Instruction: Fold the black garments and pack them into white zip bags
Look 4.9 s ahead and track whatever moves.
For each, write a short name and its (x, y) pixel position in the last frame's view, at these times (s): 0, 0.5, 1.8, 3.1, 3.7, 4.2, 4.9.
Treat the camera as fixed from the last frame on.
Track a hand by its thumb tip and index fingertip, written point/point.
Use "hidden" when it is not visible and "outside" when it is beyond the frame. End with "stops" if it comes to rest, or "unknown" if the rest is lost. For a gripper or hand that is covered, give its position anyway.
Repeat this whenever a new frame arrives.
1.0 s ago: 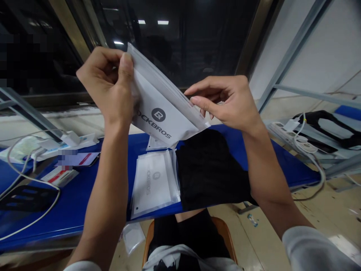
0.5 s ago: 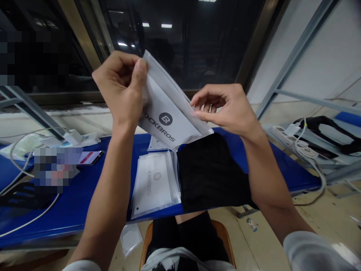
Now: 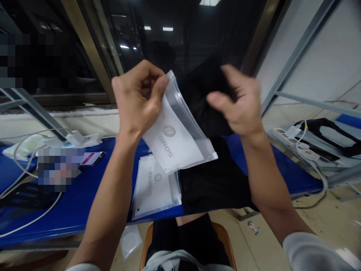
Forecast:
white zip bag: (176, 132) (150, 187) (154, 183) stops
black garment: (204, 98) (269, 57) (193, 135) (210, 179) (216, 180) (217, 173) (217, 175)
left hand: (167, 76)/(165, 83) (166, 159)/(167, 153) (178, 70)/(170, 74) (183, 143)/(194, 138) (193, 132)/(192, 133) (200, 157)/(199, 149) (188, 154)/(190, 150)
right hand: (206, 94)/(203, 86) (295, 47)/(270, 64) (195, 131)/(200, 126) (296, 104)/(271, 102) (193, 144)/(196, 140) (205, 123)/(204, 125) (224, 143)/(222, 136)

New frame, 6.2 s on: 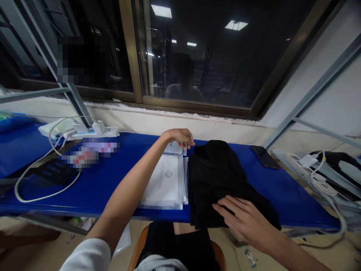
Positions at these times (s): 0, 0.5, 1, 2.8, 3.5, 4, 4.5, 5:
white zip bag: (174, 148) (173, 145) (175, 137) (181, 111) (181, 136) (161, 191) stops
black garment: hidden hidden hidden hidden (242, 89) (237, 126) (209, 138) (203, 166)
left hand: (193, 147)/(193, 146) (178, 142)/(176, 138) (178, 135)/(174, 134) unknown
right hand: (230, 216)/(212, 206) (224, 182)/(215, 172) (222, 135)/(223, 124) (195, 110)/(188, 106) (297, 75)/(262, 52) (278, 71)/(246, 61) (219, 96)/(223, 106) (199, 112)/(206, 112)

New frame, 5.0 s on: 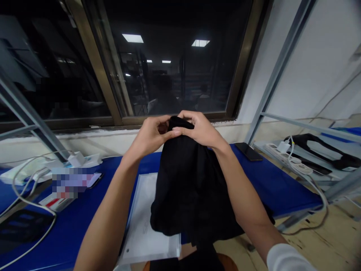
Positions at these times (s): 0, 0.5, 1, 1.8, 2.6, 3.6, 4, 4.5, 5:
white zip bag: (147, 220) (147, 220) (147, 220) (147, 220) (147, 220) (147, 220) (152, 217) (135, 172) (152, 176)
black garment: (186, 181) (172, 148) (218, 93) (235, 108) (221, 118) (220, 199) stops
stack of white zip bags: (149, 221) (149, 221) (149, 221) (149, 221) (149, 221) (149, 221) (156, 217) (131, 164) (151, 174)
left hand: (183, 133)/(180, 126) (142, 111)/(138, 110) (170, 67)/(167, 61) (209, 127)/(203, 125) (182, 95)/(182, 98) (184, 170)/(186, 172) (142, 197)/(133, 181) (127, 170)/(124, 161) (146, 183)/(141, 177)
right hand: (171, 130)/(179, 128) (203, 118)/(205, 120) (273, 71)/(272, 77) (226, 76)/(238, 71) (249, 80)/(252, 74) (213, 152)/(210, 150) (193, 177)/(187, 178) (167, 169)/(171, 143) (166, 180)/(166, 165)

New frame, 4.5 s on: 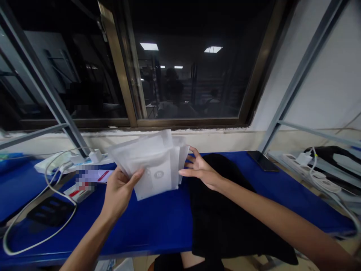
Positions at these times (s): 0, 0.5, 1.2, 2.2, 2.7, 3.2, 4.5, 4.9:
white zip bag: (153, 172) (166, 177) (166, 198) (169, 200) stops
black garment: (231, 211) (231, 211) (231, 211) (231, 211) (231, 211) (231, 211) (231, 211) (217, 188)
stack of white zip bags: (151, 164) (165, 175) (167, 199) (169, 201) stops
left hand: (143, 169)/(140, 161) (159, 183)/(153, 177) (151, 196)/(147, 183) (159, 194)/(156, 181) (209, 131)/(206, 133) (202, 262)/(228, 256) (188, 143)/(183, 147) (199, 151)/(192, 155)
right hand: (180, 171)/(183, 146) (178, 182)/(178, 167) (201, 184)/(194, 167) (207, 241)/(189, 204) (255, 139)/(242, 132) outside/(236, 249) (217, 136)/(217, 138) (217, 162)/(209, 149)

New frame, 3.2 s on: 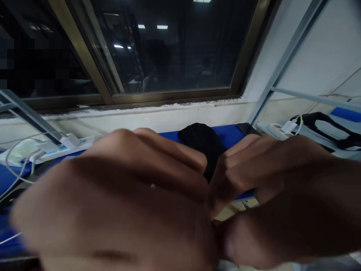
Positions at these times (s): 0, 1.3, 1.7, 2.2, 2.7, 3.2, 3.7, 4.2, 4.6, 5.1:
black garment: (203, 143) (203, 143) (204, 163) (203, 162) (202, 162) (200, 162) (201, 162) (203, 160) (204, 165) (205, 164)
left hand: (173, 245)/(202, 235) (173, 118)/(167, 124) (184, 127)/(178, 131) (184, 128)/(178, 131) (185, 129)/(187, 119) (191, 140)/(188, 120) (190, 127)/(188, 129) (183, 129)/(180, 129) (189, 128)/(195, 130) (194, 150)/(196, 146)
right hand: (239, 253)/(210, 230) (204, 108)/(205, 111) (205, 137)/(198, 124) unknown

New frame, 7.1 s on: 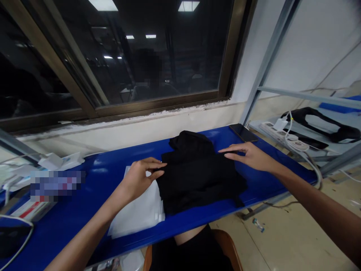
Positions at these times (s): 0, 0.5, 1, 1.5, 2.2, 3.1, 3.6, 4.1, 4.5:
black garment: (197, 178) (197, 178) (197, 178) (200, 178) (201, 181) (176, 184) (181, 187) (174, 187) (180, 183)
left hand: (163, 169)/(168, 165) (164, 181)/(163, 169) (197, 186)/(194, 166) (189, 165)/(192, 160) (186, 185)/(188, 184) (165, 183)/(171, 182) (166, 183)/(179, 163) (166, 164)/(171, 156) (158, 161)/(156, 160)
right hand: (224, 156)/(217, 153) (227, 164)/(223, 156) (200, 178)/(195, 163) (213, 156)/(207, 152) (237, 181)/(224, 182) (166, 162)/(164, 159) (190, 175)/(179, 179) (194, 172)/(187, 167) (179, 162)/(179, 161)

